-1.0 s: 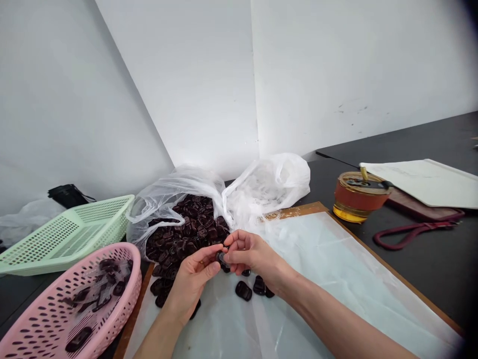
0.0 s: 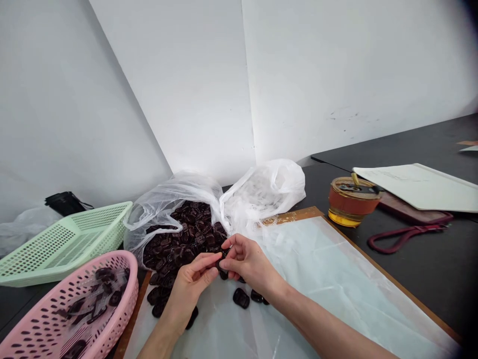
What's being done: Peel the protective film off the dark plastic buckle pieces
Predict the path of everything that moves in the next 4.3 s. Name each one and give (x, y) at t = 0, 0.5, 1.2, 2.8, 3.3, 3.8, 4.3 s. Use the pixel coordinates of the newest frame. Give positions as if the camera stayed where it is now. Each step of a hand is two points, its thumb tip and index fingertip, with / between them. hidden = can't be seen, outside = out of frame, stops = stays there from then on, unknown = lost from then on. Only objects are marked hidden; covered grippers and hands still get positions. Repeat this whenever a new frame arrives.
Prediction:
dark plastic buckle piece: (223, 267) (220, 259) (218, 263) (217, 263) (205, 254) hidden hidden
small clear film strip: hidden hidden hidden (205, 263) (197, 254) hidden hidden
left hand: (219, 267)/(223, 256) (218, 265)/(218, 259) (216, 263)/(217, 256) (203, 254)/(206, 262) (190, 249)/(186, 249) (127, 247)/(120, 238) (214, 253)/(215, 247)
right hand: (221, 264)/(224, 250) (223, 267)/(220, 255) (222, 265)/(218, 257) (224, 266)/(216, 261) (223, 258)/(220, 248) (249, 256)/(235, 249) (224, 260)/(226, 246)

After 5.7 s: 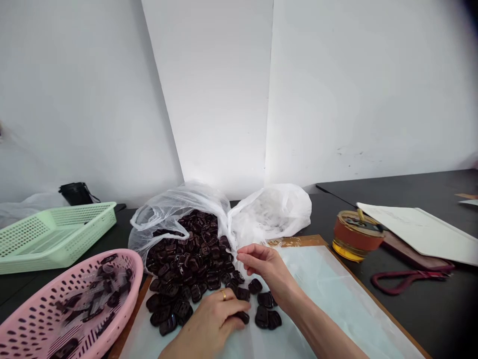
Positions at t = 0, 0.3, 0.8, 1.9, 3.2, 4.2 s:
dark plastic buckle piece: (241, 317) (221, 275) (214, 267) (216, 266) (221, 268) (223, 271)
small clear film strip: (240, 266) (231, 254) (224, 261) (224, 268) (224, 270) hidden
left hand: (245, 317)/(259, 310) (226, 273)/(227, 275) (216, 266)/(211, 260) (214, 264)/(213, 262) (219, 269)/(217, 269) (222, 273)/(219, 279)
right hand: (238, 254)/(239, 256) (236, 255)/(237, 258) (231, 259)/(228, 261) (229, 263)/(229, 270) (229, 268)/(232, 275) (226, 274)/(230, 282)

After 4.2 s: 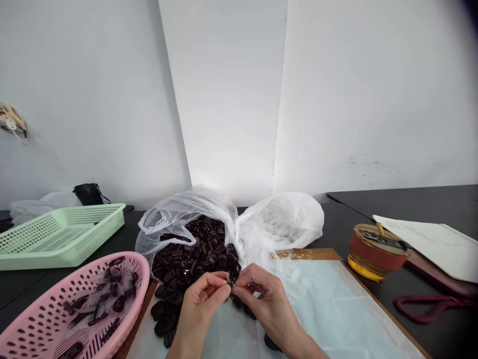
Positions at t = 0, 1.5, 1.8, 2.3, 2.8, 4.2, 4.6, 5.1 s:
dark plastic buckle piece: (231, 282) (232, 288) (233, 292) (232, 290) (232, 288) (238, 297) stops
left hand: (230, 285)/(227, 291) (236, 291)/(237, 273) (233, 288)/(238, 275) (232, 288)/(237, 273) (231, 287)/(234, 271) (240, 299)/(241, 284) (239, 296)/(239, 282) (239, 297)/(237, 280)
right hand: (234, 286)/(238, 295) (239, 284)/(239, 296) (241, 279)/(241, 287) (237, 273)/(239, 285) (237, 280)/(236, 279) (243, 297)/(246, 284) (237, 290)/(245, 282) (234, 286)/(244, 284)

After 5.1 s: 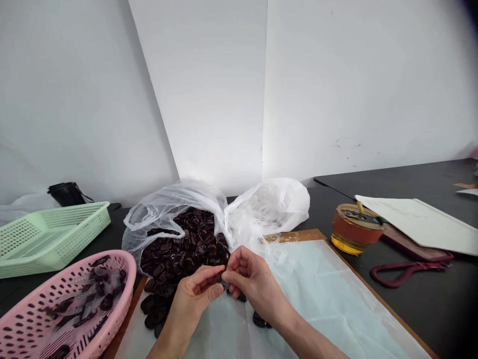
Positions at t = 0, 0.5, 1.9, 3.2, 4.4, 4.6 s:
small clear film strip: hidden hidden hidden (220, 274) (236, 272) (235, 277)
left hand: (226, 283)/(225, 267) (222, 276)/(224, 270) (93, 258)/(114, 252) (213, 268)/(211, 271) (228, 290)/(238, 297) (226, 289)/(236, 297)
right hand: (221, 273)/(231, 270) (226, 276)/(227, 277) (265, 250)/(259, 247) (223, 279)/(226, 273) (235, 253)/(235, 243) (233, 258)/(236, 261)

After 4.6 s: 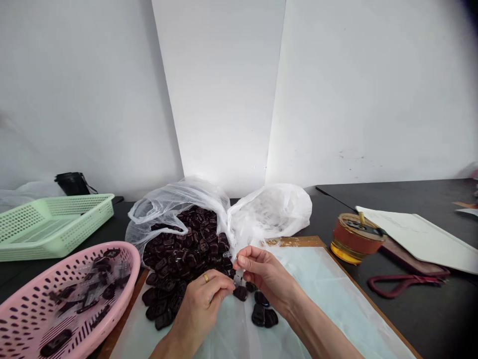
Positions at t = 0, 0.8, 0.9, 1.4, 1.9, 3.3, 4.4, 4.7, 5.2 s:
dark plastic buckle piece: (240, 293) (232, 298) (230, 291) (225, 286) (221, 285) (219, 270) stops
small clear film strip: (238, 275) (243, 277) (242, 277) (231, 279) (221, 281) hidden hidden hidden hidden
left hand: (228, 286)/(238, 295) (233, 304)/(235, 297) (231, 293)/(229, 291) (226, 274)/(230, 287) (221, 270)/(221, 285) (218, 271)/(219, 267) (219, 274)/(222, 268) (218, 275)/(223, 269) (220, 274)/(226, 267)
right hand: (238, 257)/(240, 260) (240, 256)/(244, 259) (240, 256)/(242, 260) (223, 284)/(235, 272) (220, 291)/(222, 284) (227, 272)/(224, 278) (229, 272)/(227, 278) (229, 275)/(228, 284) (229, 274)/(229, 282)

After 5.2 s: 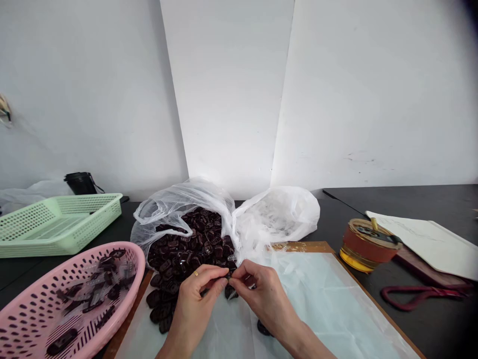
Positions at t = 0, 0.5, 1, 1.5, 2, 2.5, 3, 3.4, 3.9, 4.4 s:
left hand: (225, 279)/(231, 272) (225, 278)/(229, 274) (226, 282)/(230, 265) (224, 282)/(230, 265) (226, 287)/(232, 272) (225, 288)/(224, 268) (226, 276)/(222, 272) (227, 276)/(224, 274) (229, 281)/(227, 282) (225, 277)/(220, 270)
right hand: (234, 279)/(235, 287) (229, 276)/(234, 283) (229, 287)/(238, 274) (234, 272)/(238, 270) (233, 277)/(241, 264) (231, 281)/(226, 272) (227, 286)/(228, 282) (228, 275)/(230, 279) (234, 264)/(235, 273) (232, 272)/(227, 271)

